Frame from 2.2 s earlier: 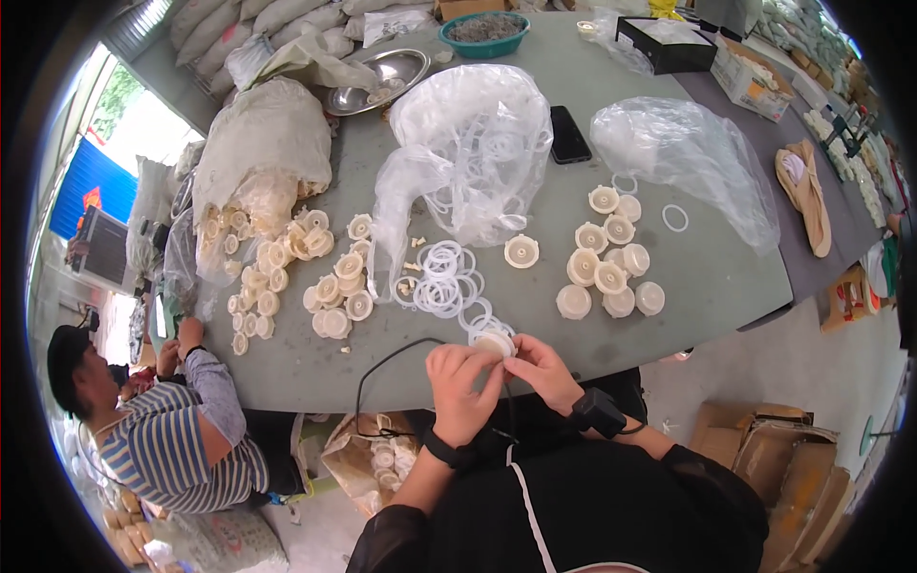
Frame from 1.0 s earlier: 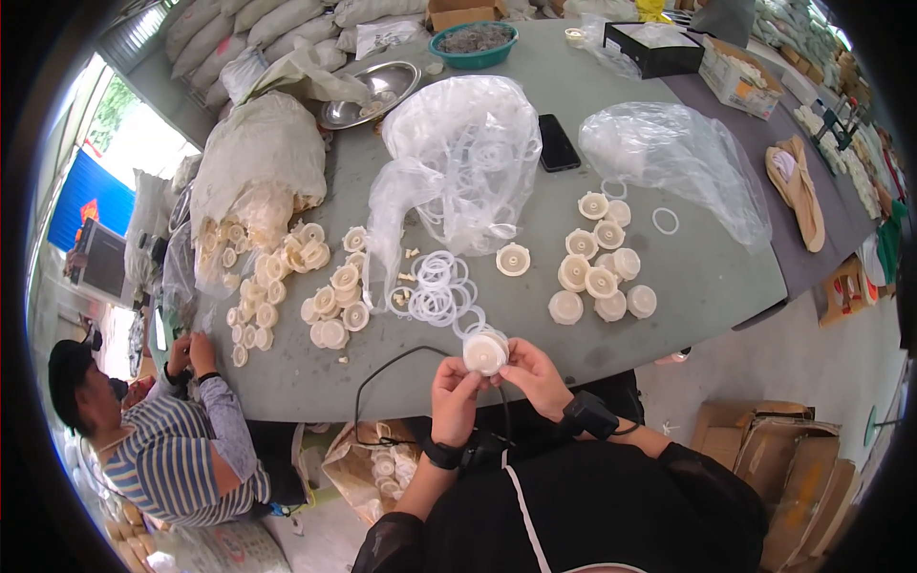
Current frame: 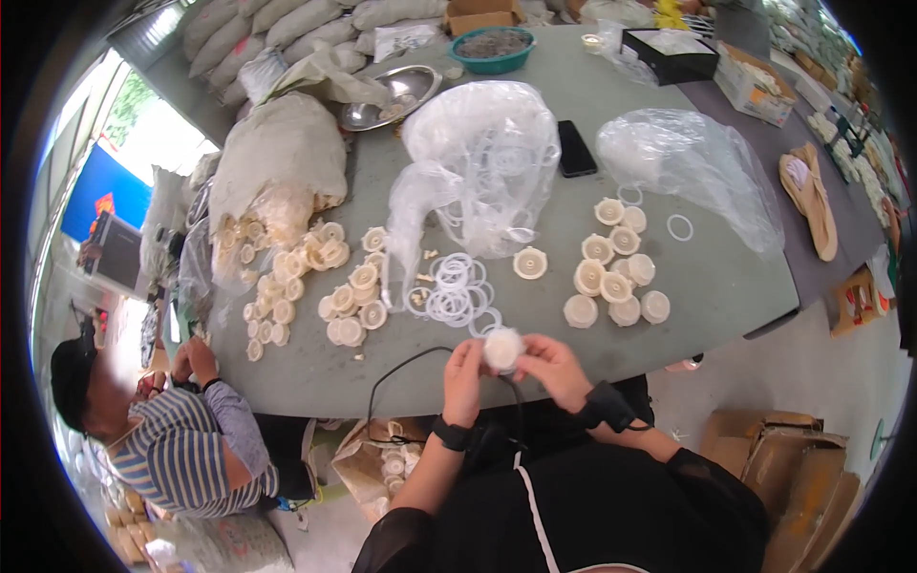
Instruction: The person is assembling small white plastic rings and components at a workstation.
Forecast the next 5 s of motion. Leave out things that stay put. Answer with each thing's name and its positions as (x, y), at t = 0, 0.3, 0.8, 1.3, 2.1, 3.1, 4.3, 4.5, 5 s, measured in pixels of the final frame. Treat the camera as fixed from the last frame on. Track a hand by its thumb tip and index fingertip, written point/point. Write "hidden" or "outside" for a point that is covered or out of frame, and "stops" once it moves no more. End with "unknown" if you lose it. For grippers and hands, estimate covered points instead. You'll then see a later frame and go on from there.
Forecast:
cream plastic cap: (372, 314) (372, 314) (367, 309) (542, 341) (521, 346) (529, 347) (497, 376) (499, 382) (397, 428)
white plastic ring: hidden hidden hidden hidden (516, 349) (537, 342) (500, 374) hidden hidden
left hand: (473, 342)/(487, 344) (416, 326)/(408, 316) (375, 324)/(370, 320) (504, 344)/(497, 328) (519, 359)/(517, 342) (515, 350)/(516, 351) (478, 362)/(498, 375) (473, 360)/(501, 373) (376, 410)/(391, 412)
right hand: (519, 360)/(511, 345) (625, 274)/(615, 259) (576, 320)/(562, 315) (559, 337)/(548, 336) (545, 342)/(536, 337) (561, 341)/(548, 331) (518, 383)/(507, 375) (522, 376)/(506, 378) (531, 354)/(519, 360)

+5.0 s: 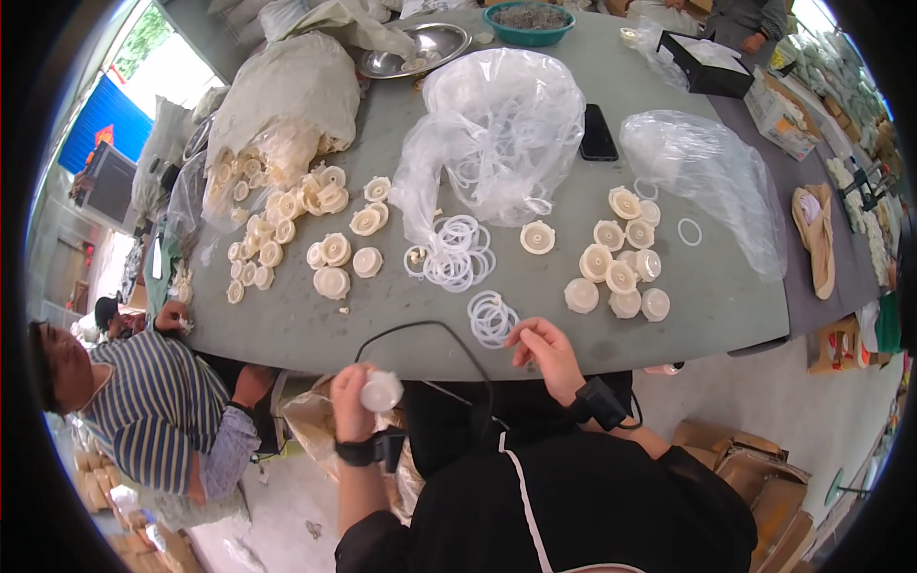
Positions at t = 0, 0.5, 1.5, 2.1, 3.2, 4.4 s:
cream plastic cap: (332, 282) (332, 282) (400, 298) (534, 334) (508, 345) (423, 379)
white plastic ring: hidden hidden hidden (481, 315) (508, 345) hidden
left hand: (358, 369)/(373, 373) (349, 357)/(342, 356) (407, 314)/(390, 284) (481, 318)/(480, 312) (481, 340)/(484, 343) (398, 366)/(402, 352)
right hand: (528, 331)/(515, 335) (550, 304)/(542, 290) (596, 312)/(577, 305) (553, 327)/(535, 329) (528, 347)/(519, 351) (533, 336)/(524, 354)

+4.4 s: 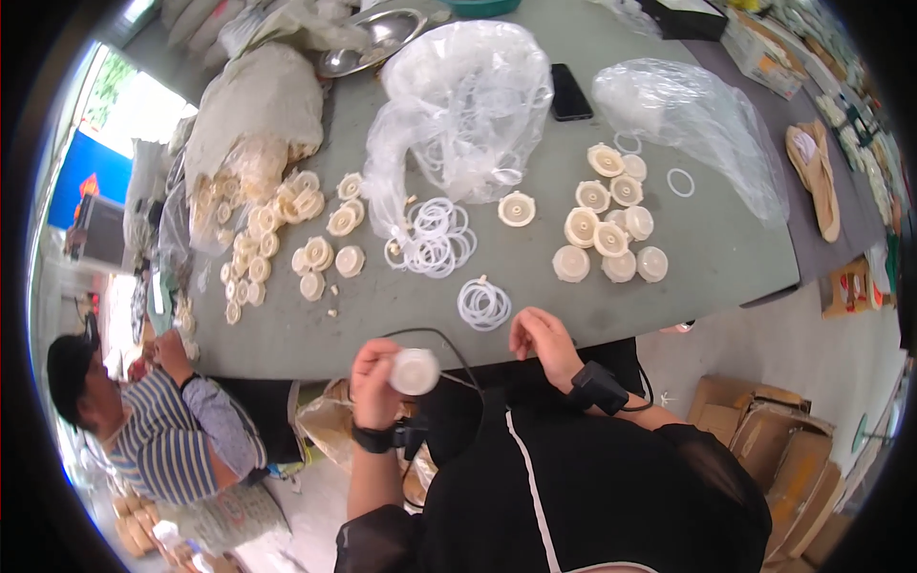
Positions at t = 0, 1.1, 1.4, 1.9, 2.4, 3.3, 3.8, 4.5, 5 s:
cream plastic cap: (350, 261) (348, 259) (488, 322) (537, 301) (524, 295) (518, 287) (521, 276) (503, 287) (508, 291)
white plastic ring: hidden hidden hidden hidden hidden hidden hidden (489, 291) (459, 275)
left hand: (387, 361)/(390, 346) (357, 271)/(346, 245) (481, 343)/(487, 308) (466, 326)/(465, 321) (466, 301)/(463, 296) (484, 318)/(483, 306) (453, 292)/(448, 268) (494, 309)/(490, 277) (449, 274)/(450, 259)
right hand: (524, 313)/(517, 332) (533, 309)/(527, 322) (491, 326)/(479, 320) (531, 291)/(512, 296) (540, 292)/(523, 287) (523, 292)/(520, 290) (530, 282)/(526, 281) (516, 291)/(508, 289) (517, 294)/(511, 292)

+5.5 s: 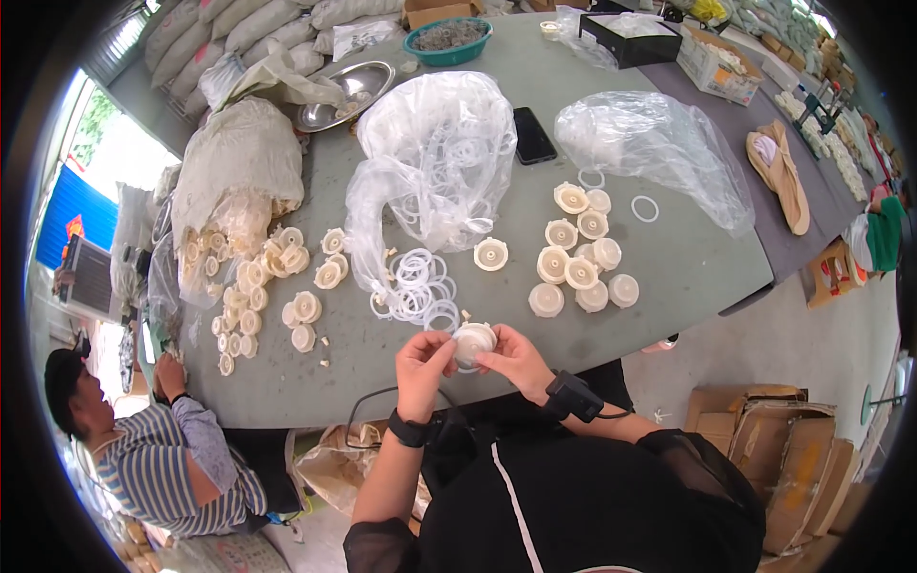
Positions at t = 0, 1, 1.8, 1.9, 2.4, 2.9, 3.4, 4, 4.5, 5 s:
cream plastic cap: (473, 344) (468, 349) (483, 365) (489, 351) (416, 390) hidden hidden hidden hidden hidden
cream plastic cap: (302, 337) (302, 337) (302, 337) (302, 337) (302, 337) (302, 337) (302, 337) (308, 337) (478, 350) (484, 344)
left hand: (448, 343)/(450, 342) (442, 345)/(442, 346) (457, 352)/(467, 350) (465, 358)/(472, 344) (391, 401)/(393, 370) (344, 478)/(336, 474) (395, 320)/(388, 301) (315, 339)/(294, 330) (404, 325)/(396, 315) (392, 313)/(387, 307)
right hand: (480, 353)/(478, 341) (478, 362)/(472, 346) (491, 331)/(480, 361) (504, 318)/(486, 343) (473, 375)/(461, 365) (494, 339)/(485, 342) (511, 334)/(497, 335) (511, 329)/(496, 332) (494, 343)/(478, 343) (504, 327)/(490, 340)

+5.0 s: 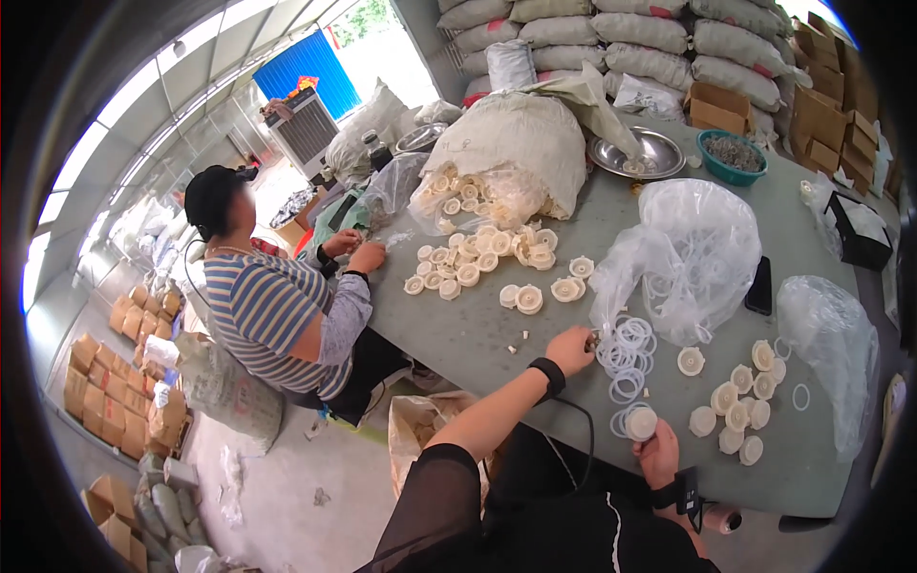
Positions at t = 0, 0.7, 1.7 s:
white plastic ring: hidden (604, 352) (632, 419)
left hand: (590, 352)/(589, 345) (599, 359)/(600, 353) (621, 408)/(623, 401)
right hand: (663, 420)/(647, 422) (647, 421)/(636, 419) (641, 429)/(639, 423)

